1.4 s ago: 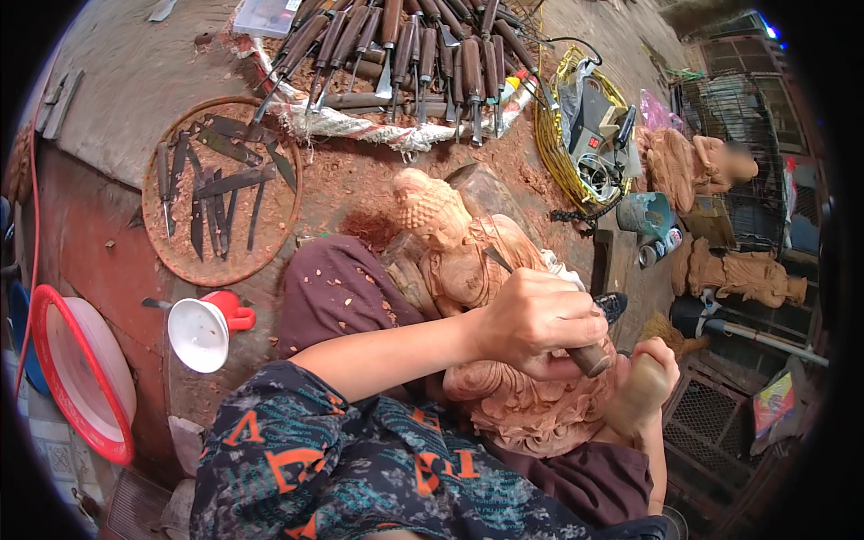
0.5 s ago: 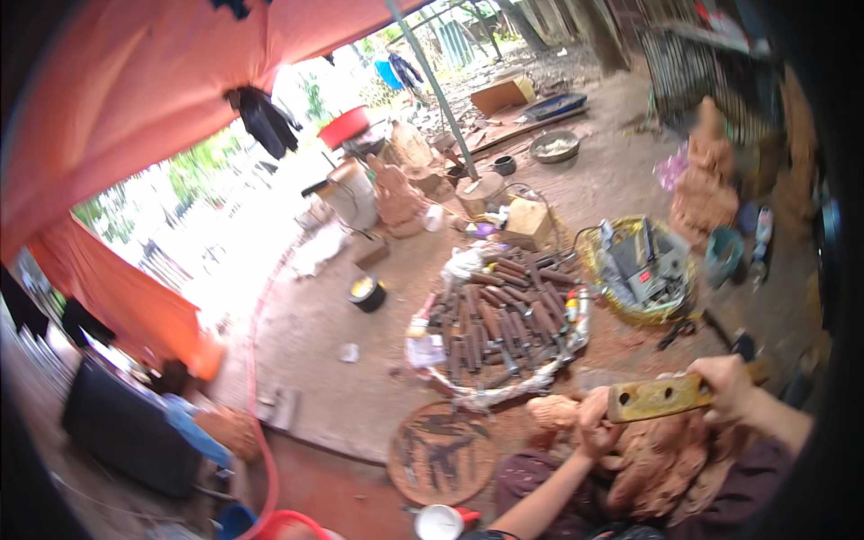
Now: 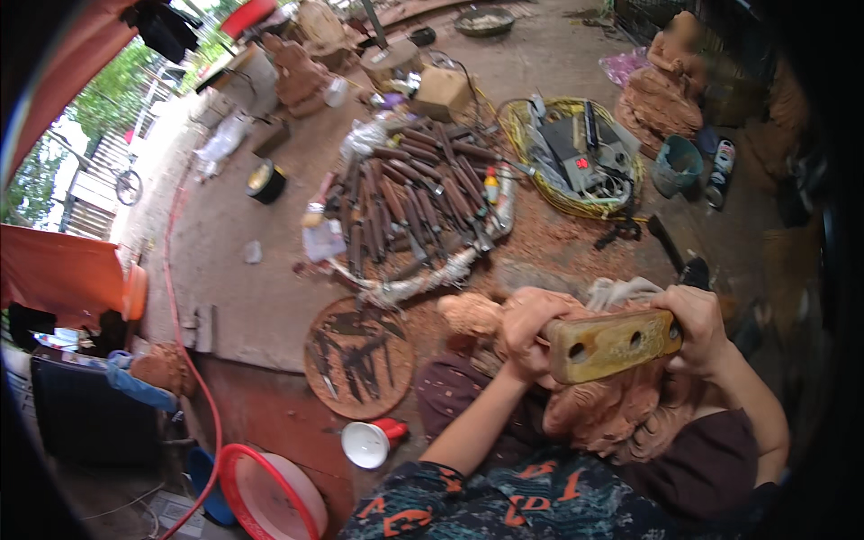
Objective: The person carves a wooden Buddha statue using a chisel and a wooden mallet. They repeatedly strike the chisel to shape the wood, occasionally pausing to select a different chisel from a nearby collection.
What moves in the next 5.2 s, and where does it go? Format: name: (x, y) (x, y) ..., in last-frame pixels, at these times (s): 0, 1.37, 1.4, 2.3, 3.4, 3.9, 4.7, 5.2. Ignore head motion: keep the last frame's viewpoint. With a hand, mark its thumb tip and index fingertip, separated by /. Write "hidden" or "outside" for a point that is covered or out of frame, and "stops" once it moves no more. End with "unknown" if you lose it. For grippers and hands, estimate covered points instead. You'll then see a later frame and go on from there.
flat wooden mallet with holes: (618, 343) (691, 289) (684, 293) (686, 406) (677, 386) (691, 402) stops
wooden-handled carving chisel: (537, 335) (568, 307) (569, 308) (576, 356) (562, 348) (574, 361) (579, 351) (581, 355)
left hand: (577, 327)/(566, 310) (607, 308)/(598, 283) (608, 311)/(599, 288) (618, 390)/(610, 366) (610, 379)/(594, 359) (613, 392)/(604, 381) (626, 380)/(612, 367) (629, 387)/(612, 375)
right hand: (650, 338)/(657, 307) (679, 330)/(690, 288) (678, 332)/(690, 290) (666, 333)/(670, 328) (673, 328)/(675, 320) (667, 336)/(673, 333) stops

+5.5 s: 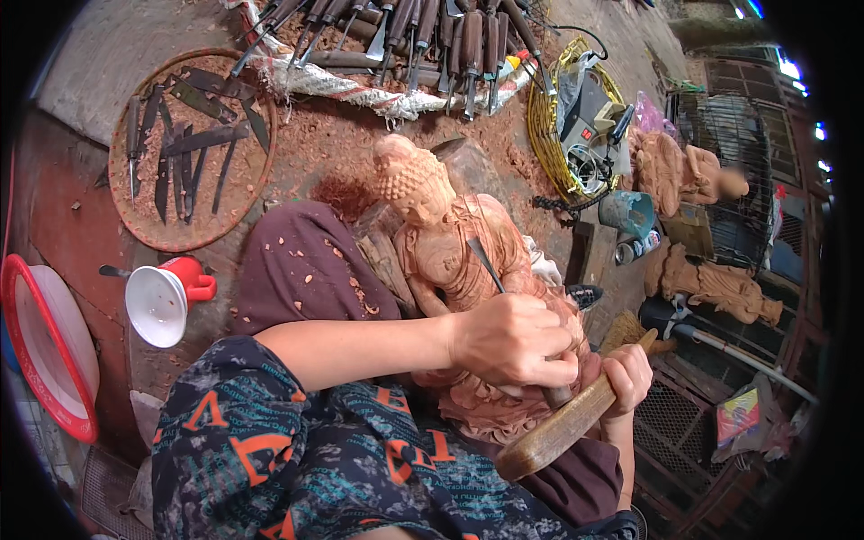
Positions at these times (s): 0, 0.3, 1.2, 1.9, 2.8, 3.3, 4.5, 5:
flat wooden mallet with holes: (574, 418) (578, 427) (610, 432) (595, 431) (608, 414) (603, 382) (589, 334) (570, 323)
wooden-handled carving chisel: (517, 317) (516, 316) (510, 310) (505, 307) (497, 310) (496, 311) (502, 309) (488, 229)
left hand: (554, 375)/(556, 362) (556, 375)/(557, 360) (554, 384)/(555, 355) (546, 380)/(549, 348) (542, 377)/(528, 352) (523, 377)/(540, 353) (523, 378)/(551, 346) (444, 254)/(494, 192)
right hand: (593, 355)/(606, 367) (596, 355)/(612, 367) (597, 359)/(617, 361) (599, 355)/(613, 358) (596, 350)/(615, 348) (578, 351)/(603, 337) (570, 358)/(592, 324) (563, 355)/(586, 324)

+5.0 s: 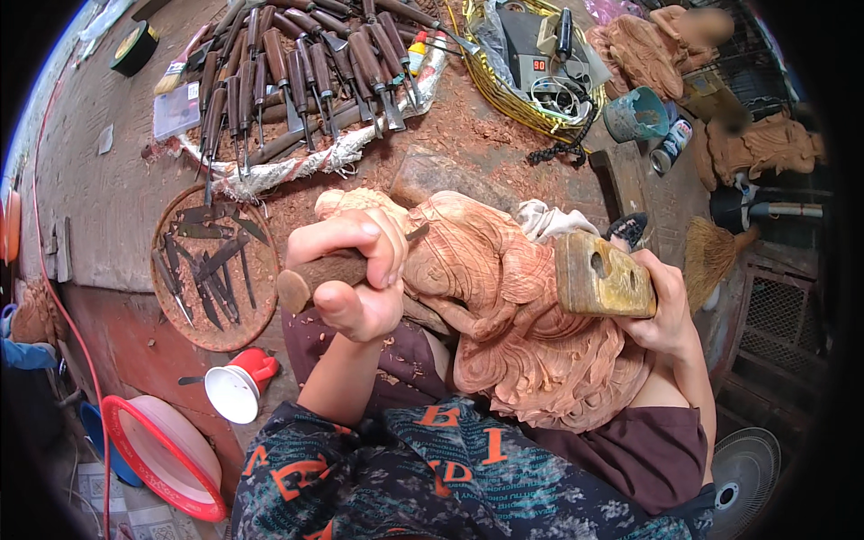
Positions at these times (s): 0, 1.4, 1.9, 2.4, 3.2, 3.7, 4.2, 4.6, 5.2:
flat wooden mallet with holes: (603, 277) (637, 349) (638, 395) (621, 392) (631, 405) (628, 394) (644, 382) (665, 414) (654, 387)
wooden-handled carving chisel: (354, 263) (505, 329) (502, 329) (499, 328) (500, 324) (498, 322) (506, 317) (508, 312) (515, 316)
left hand: (300, 310)/(363, 221) (546, 380)/(560, 371) (541, 364)/(536, 367) (535, 363)/(525, 369) (540, 358)/(531, 363) (542, 354)/(533, 358) (549, 352)/(544, 353) (545, 348)/(545, 346) (560, 352)/(569, 350)
right hand: (610, 315)/(622, 271) (619, 308)/(652, 265) (640, 314)/(652, 329) (650, 329)/(642, 348) (651, 324)/(649, 354) (666, 315)/(647, 351) (678, 310)/(661, 344) (679, 325)/(667, 373) (666, 307)/(667, 338)

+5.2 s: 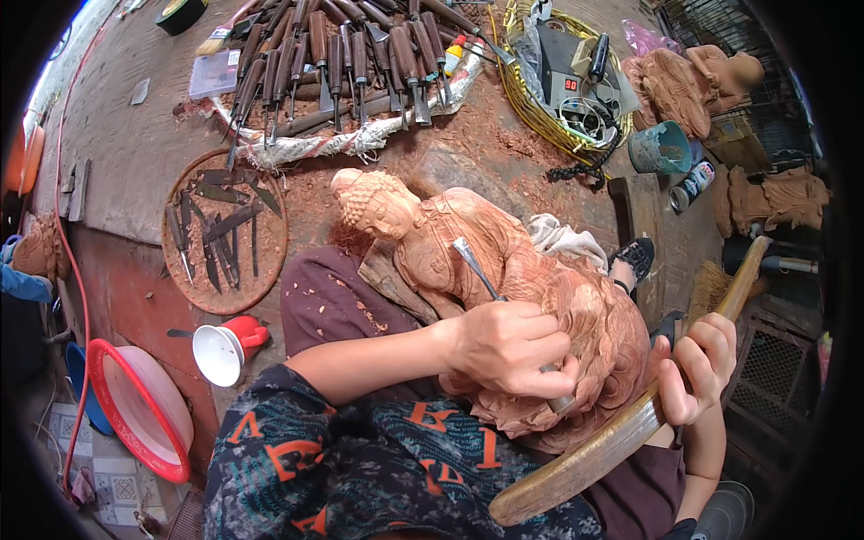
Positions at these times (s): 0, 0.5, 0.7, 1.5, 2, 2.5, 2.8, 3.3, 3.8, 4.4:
flat wooden mallet with holes: (641, 412) (631, 383) (636, 380) (654, 368) (689, 396) (678, 395) (681, 405) (651, 379) (659, 386) (680, 365)
wooden-handled carving chisel: (512, 320) (516, 306) (518, 305) (517, 295) (517, 286) (519, 285) (525, 287) (516, 286) (540, 316) (548, 272)
left hand: (551, 363)/(560, 362) (556, 367)/(567, 347) (560, 364)/(571, 339) (558, 360)/(568, 328) (556, 359)/(568, 324) (561, 355)/(569, 324) (565, 353)/(577, 322) (561, 349)/(570, 320) (579, 380)/(596, 370) (600, 324)/(627, 285)
right hand: (664, 333)/(661, 362) (667, 311)/(662, 336) (670, 301)/(674, 323) (665, 281)/(681, 286) (670, 284)/(689, 293) (662, 289)/(686, 295) (660, 289)/(685, 298) (659, 282)/(678, 293) (660, 283)/(679, 288) (655, 267)/(676, 271)

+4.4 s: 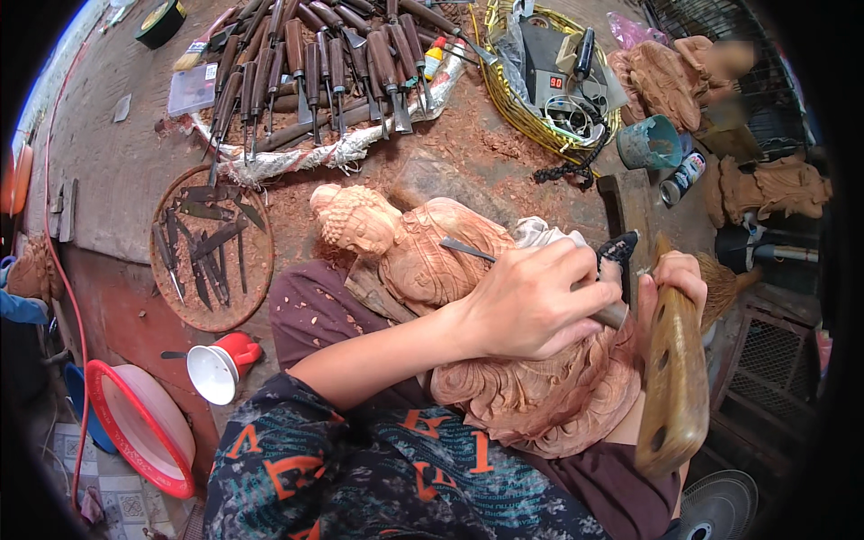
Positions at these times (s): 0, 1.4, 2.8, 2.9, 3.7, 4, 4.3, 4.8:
flat wooden mallet with holes: (672, 367) (662, 279) (651, 275) (670, 276) (664, 278) (672, 278) (683, 277) (671, 294)
wooden-handled carving chisel: (533, 281) (534, 254) (528, 251) (529, 252) (532, 252) (531, 252) (530, 250) (516, 260)
left hand: (589, 330)/(616, 291) (598, 292)/(602, 261) (602, 289)/(610, 258) (602, 289)/(610, 256) (599, 294)/(619, 259) (597, 290)/(616, 257) (597, 290)/(617, 256) (585, 310)/(605, 271)
right hand: (644, 269)/(666, 273) (613, 227)/(630, 222) (629, 231)/(643, 224) (627, 232)/(640, 224) (630, 238)/(641, 228) (634, 233)/(646, 227) (633, 235)/(646, 231) (634, 242)/(646, 236)

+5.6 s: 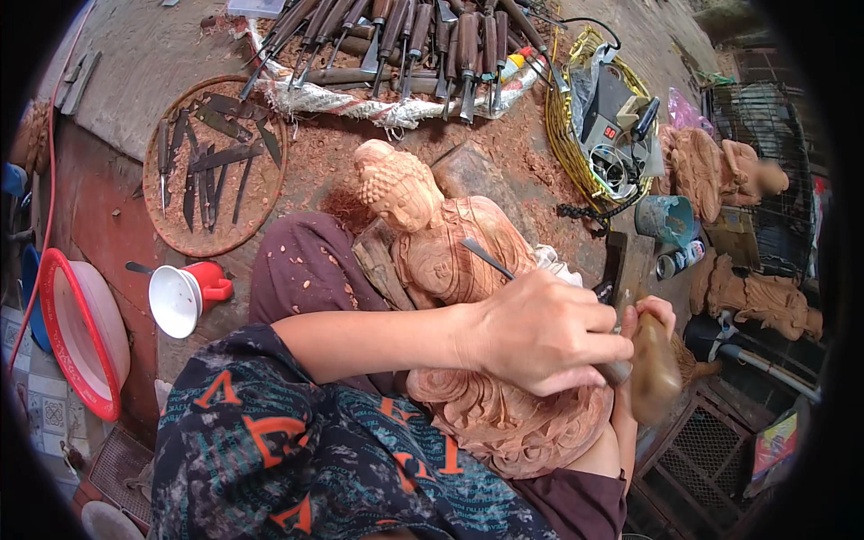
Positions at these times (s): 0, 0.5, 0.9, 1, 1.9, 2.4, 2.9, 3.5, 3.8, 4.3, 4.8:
flat wooden mallet with holes: (653, 364) (681, 406) (601, 405) (606, 431) (548, 422) (583, 434) (593, 460) (564, 438) (575, 388) (563, 372) (574, 354)
wooden-handled carving chisel: (544, 305) (539, 299) (520, 301) (521, 309) (461, 320) (482, 342) (473, 315) (438, 318) (497, 148) (416, 58) (429, 52)
left hand: (576, 375)/(616, 346) (574, 369)/(585, 336) (550, 376)/(571, 348) (543, 377)/(573, 350) (499, 382)/(487, 360) (534, 420)/(520, 394) (523, 377)/(489, 352) (503, 369)/(474, 360) (530, 170)/(551, 124) (433, 54)/(434, 22) (274, 50)/(280, 49)
right hand: (632, 310)/(645, 308) (631, 350)/(662, 346) (626, 360)/(645, 362) (627, 364)/(646, 367) (613, 368)/(621, 377) (611, 361)/(627, 368) (613, 369)/(628, 380) (608, 369)/(625, 373) (592, 359)/(622, 349) (574, 356)/(605, 341) (576, 350)/(602, 334)

